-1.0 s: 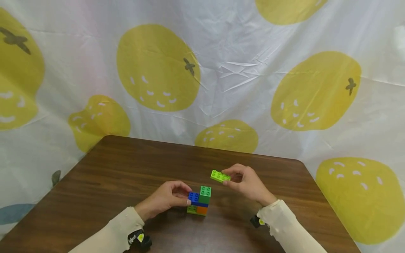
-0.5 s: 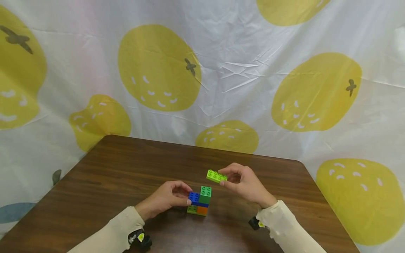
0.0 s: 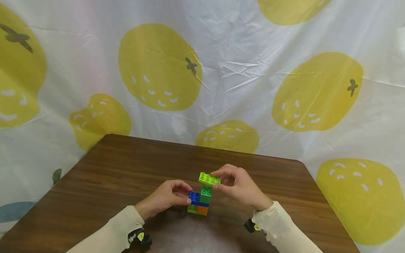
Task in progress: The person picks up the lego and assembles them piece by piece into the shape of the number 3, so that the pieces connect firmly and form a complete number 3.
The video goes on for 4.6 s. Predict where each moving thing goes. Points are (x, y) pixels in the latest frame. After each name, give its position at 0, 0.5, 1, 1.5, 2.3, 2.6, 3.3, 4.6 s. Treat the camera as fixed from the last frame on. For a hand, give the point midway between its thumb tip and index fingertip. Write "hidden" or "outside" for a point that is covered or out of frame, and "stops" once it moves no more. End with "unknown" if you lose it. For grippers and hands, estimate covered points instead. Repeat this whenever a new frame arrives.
lime green flat lego piece: (209, 179) (203, 184) (202, 186) stops
right hand: (213, 178) (207, 182) (206, 185) (207, 185) (205, 186) (205, 186) (205, 186) (208, 187)

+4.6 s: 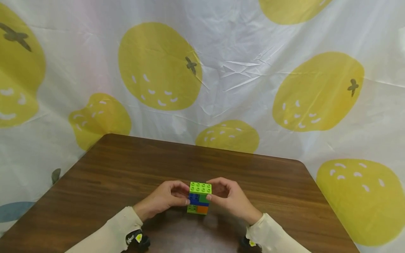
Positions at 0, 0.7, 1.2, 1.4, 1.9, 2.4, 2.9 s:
lime green flat lego piece: (201, 188) (201, 188) (202, 182) (202, 180) (203, 178) (206, 178) (207, 181)
multicolored lego stack: (199, 203) (200, 203) (201, 201) (201, 200) (203, 198) (205, 197) (207, 199)
left hand: (193, 192) (194, 193) (195, 190) (195, 189) (197, 185) (200, 182) (200, 186)

